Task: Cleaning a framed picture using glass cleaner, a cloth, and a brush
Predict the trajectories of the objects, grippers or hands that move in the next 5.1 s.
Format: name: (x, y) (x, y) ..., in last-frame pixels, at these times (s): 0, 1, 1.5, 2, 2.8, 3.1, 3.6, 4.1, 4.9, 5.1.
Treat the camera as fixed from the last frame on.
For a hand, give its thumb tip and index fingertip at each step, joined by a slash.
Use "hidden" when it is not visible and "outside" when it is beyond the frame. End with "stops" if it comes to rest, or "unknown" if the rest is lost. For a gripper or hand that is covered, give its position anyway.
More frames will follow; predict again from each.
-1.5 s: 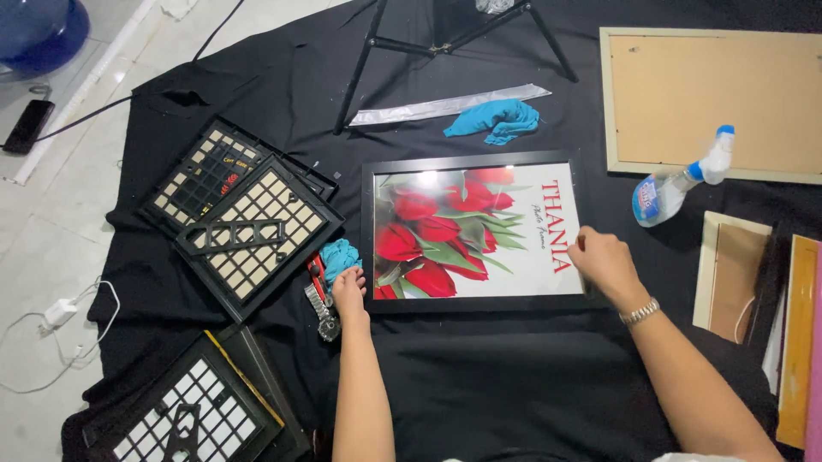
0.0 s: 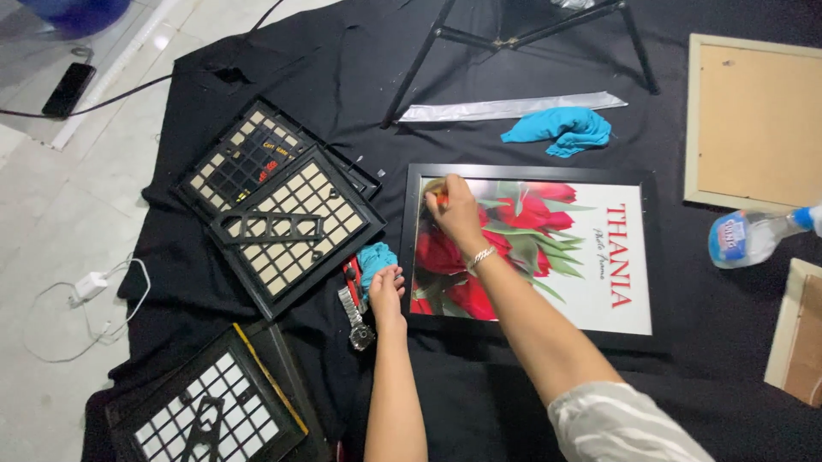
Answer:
small brush with red-orange handle: (438, 195) (460, 302) (453, 295) (445, 287) (459, 282) (502, 266) (575, 309) (625, 318) (619, 293) (568, 288)
left hand: (392, 272)/(397, 266) (389, 276)/(392, 271) (391, 278)/(398, 274) (392, 281)/(395, 276) (395, 281)/(398, 276) (398, 282)/(401, 278) (581, 305)/(576, 298) (617, 303)/(607, 300) (606, 282)/(596, 280) (561, 277)/(551, 274)
right hand: (429, 193)/(442, 189) (475, 309)/(475, 299) (689, 306)/(695, 304) (459, 280)/(458, 275) (477, 276)/(475, 269) (520, 263)/(519, 257) (585, 318)/(588, 298) (655, 288)/(651, 287) (653, 281)/(646, 280) (652, 282)/(643, 279)

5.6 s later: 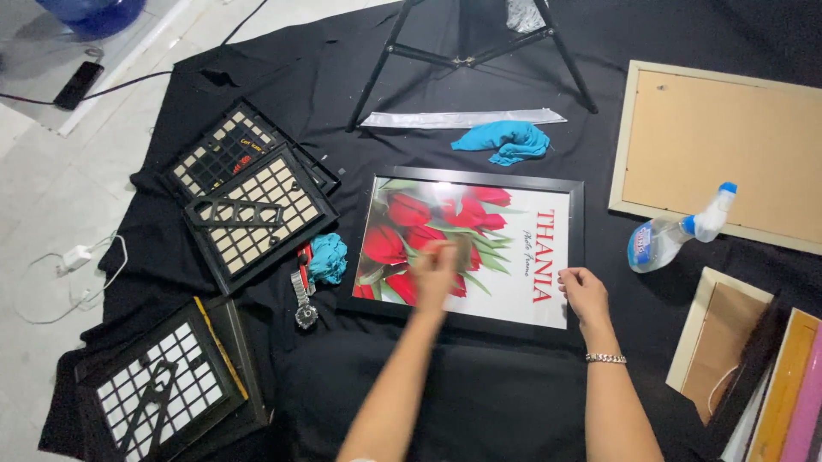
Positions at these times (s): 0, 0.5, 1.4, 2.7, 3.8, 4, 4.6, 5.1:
small brush with red-orange handle: (452, 253) (420, 247) (405, 228) (499, 201) (368, 202) (369, 254) (467, 280) (516, 292)
left hand: (455, 250)/(449, 246) (414, 246)/(408, 247) (400, 224)/(397, 224) (489, 192)/(487, 207) (376, 199)/(371, 198) (372, 245)/(368, 243) (486, 291)/(482, 289) (512, 283)/(510, 283)
right hand: (563, 276)/(561, 275) (563, 280)/(558, 279) (554, 277)/(550, 276) (555, 279)/(551, 278) (550, 274)/(547, 275) (550, 272)/(547, 273) (571, 260)/(566, 259) (595, 258)/(589, 255)

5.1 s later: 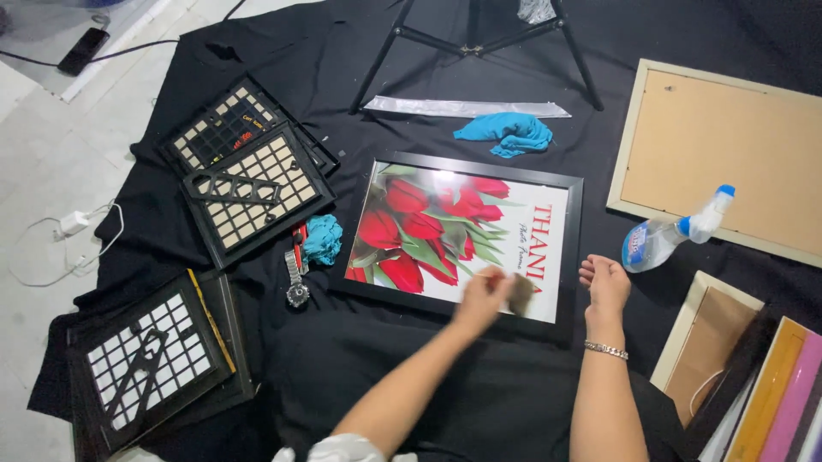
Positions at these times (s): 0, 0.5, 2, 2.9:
small brush with red-orange handle: (512, 290) (371, 261) (574, 236) (410, 176)
left hand: (509, 280)/(506, 280) (375, 257)/(376, 253) (580, 237)/(576, 230) (434, 176)/(435, 171)
right hand: (596, 260)/(590, 257) (584, 260)/(578, 257) (587, 264)/(581, 262) (579, 261)/(574, 259)

